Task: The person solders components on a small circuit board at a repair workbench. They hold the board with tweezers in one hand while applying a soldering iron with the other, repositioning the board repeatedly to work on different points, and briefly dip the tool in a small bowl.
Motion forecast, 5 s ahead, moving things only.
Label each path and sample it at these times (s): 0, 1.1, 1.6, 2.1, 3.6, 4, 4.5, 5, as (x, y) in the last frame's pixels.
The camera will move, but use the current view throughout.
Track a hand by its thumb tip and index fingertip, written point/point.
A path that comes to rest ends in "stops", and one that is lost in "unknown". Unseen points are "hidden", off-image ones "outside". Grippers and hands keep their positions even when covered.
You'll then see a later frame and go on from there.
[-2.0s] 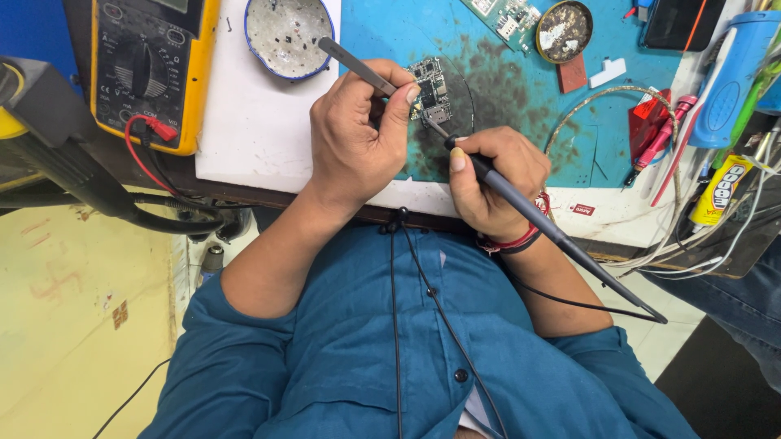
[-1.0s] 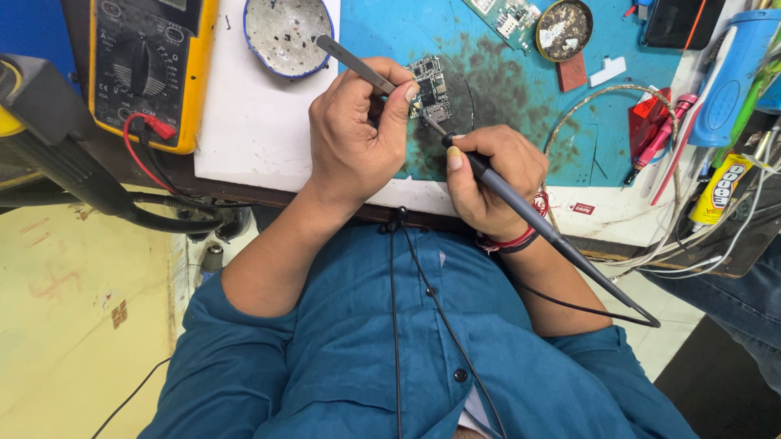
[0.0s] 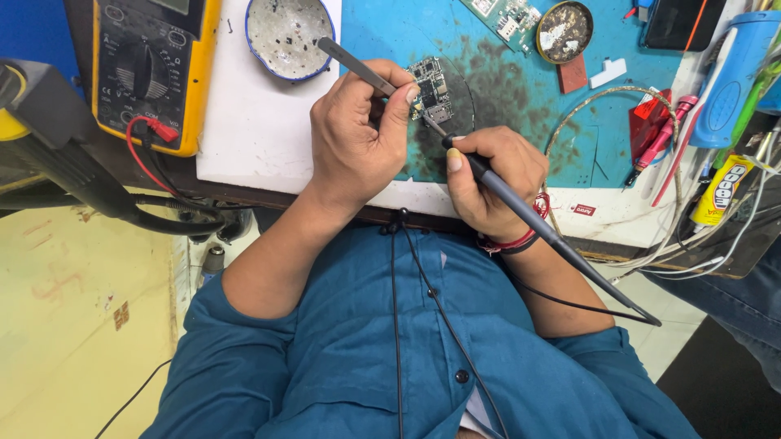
grey soldering iron: (519, 205) (517, 205) (518, 203) (517, 203) (466, 154) (438, 140) (520, 171) (540, 189)
metal tweezers: (361, 69) (361, 70) (361, 69) (361, 67) (350, 65) (347, 65) (343, 69) (362, 82)
small dark circuit board: (430, 91) (429, 91) (429, 90) (429, 89) (421, 87) (408, 94) (412, 96) (417, 103)
right hand: (454, 148)/(464, 145) (454, 146)/(464, 143) (453, 145)/(463, 142) (453, 146)/(463, 143) (420, 128)/(455, 84) (436, 110)/(427, 72) (469, 114)/(483, 87) (469, 136)/(472, 135)

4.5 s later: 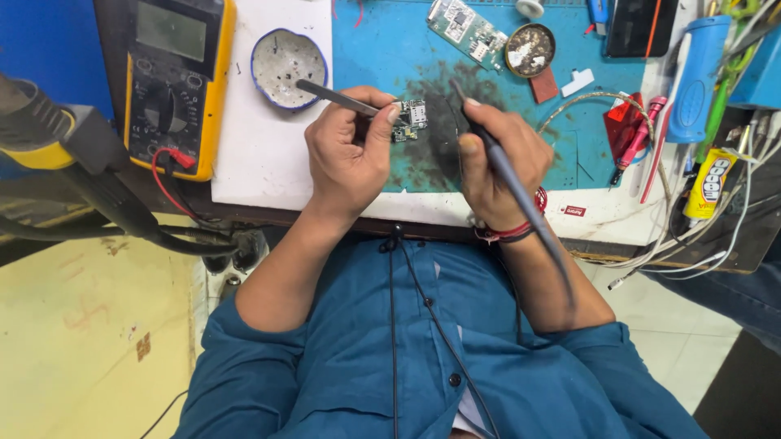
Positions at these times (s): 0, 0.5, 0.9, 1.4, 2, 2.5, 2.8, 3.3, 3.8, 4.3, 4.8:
grey soldering iron: (512, 180) (534, 197) stops
metal tweezers: (342, 100) (360, 111) (362, 110) (362, 109) stops
left hand: (391, 104)/(386, 102) (402, 112)/(396, 112) stops
right hand: (459, 132)/(471, 106) (462, 153)/(465, 151) stops

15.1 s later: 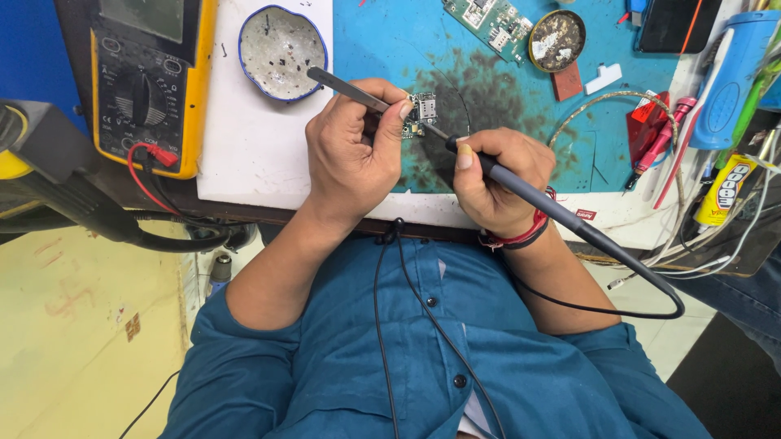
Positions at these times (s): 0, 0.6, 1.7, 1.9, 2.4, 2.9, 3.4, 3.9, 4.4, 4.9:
grey soldering iron: (536, 198) (533, 198) (533, 200) (533, 200) (508, 187) (461, 150) (455, 150) (451, 166) (513, 177) (473, 159)
metal tweezers: (353, 93) (353, 94) (353, 95) (353, 95) (334, 102) (342, 94) (321, 91) (311, 93) (340, 102) (343, 99)
small dark circuit board: (416, 116) (415, 117) (415, 118) (415, 118) (413, 113) (412, 92) (428, 103) stops
left hand: (406, 100)/(397, 97) (405, 100)/(398, 100) (406, 101)/(398, 101) (406, 101)/(399, 100) (395, 99)/(385, 92) (393, 98)/(386, 90) (381, 94)/(375, 84) (371, 93)/(360, 79) (399, 102)/(391, 94) (404, 100)/(397, 93)
right hand: (461, 145)/(468, 146) (460, 144)/(466, 146) (459, 146)/(464, 146) (459, 146)/(464, 146) (470, 133)/(475, 117) (428, 119)/(458, 80) (415, 129)/(452, 84) (433, 131)/(450, 89) (478, 129)/(492, 95) (452, 132)/(462, 100)

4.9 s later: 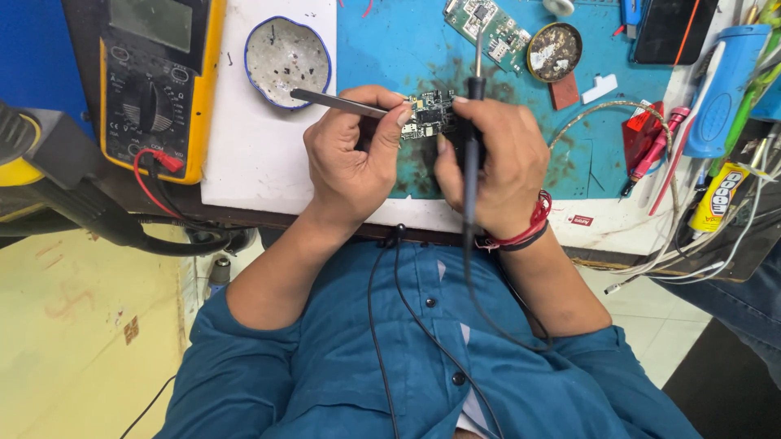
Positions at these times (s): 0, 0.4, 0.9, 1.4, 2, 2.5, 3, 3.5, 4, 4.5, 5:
grey soldering iron: (472, 165) (507, 175) (506, 182) (537, 183) (529, 185) (526, 190) (525, 191) (525, 198) stops
metal tweezers: (345, 105) (342, 106) (330, 107) (324, 100) (346, 125) (352, 129) (347, 121) stops
left hand: (405, 106)/(398, 100) (403, 106)/(397, 99) (394, 104)/(387, 94) (388, 99)/(383, 90) (395, 116)/(393, 104) (401, 116)/(399, 104) (396, 114)/(392, 110) (407, 120)/(401, 114) stops
right hand: (452, 138)/(462, 107) (469, 124)/(479, 95) (471, 136)/(483, 111) (479, 144)/(486, 131) (465, 138)/(474, 134) (457, 140)/(467, 138) (458, 141)/(467, 143) (461, 146)/(471, 149) stops

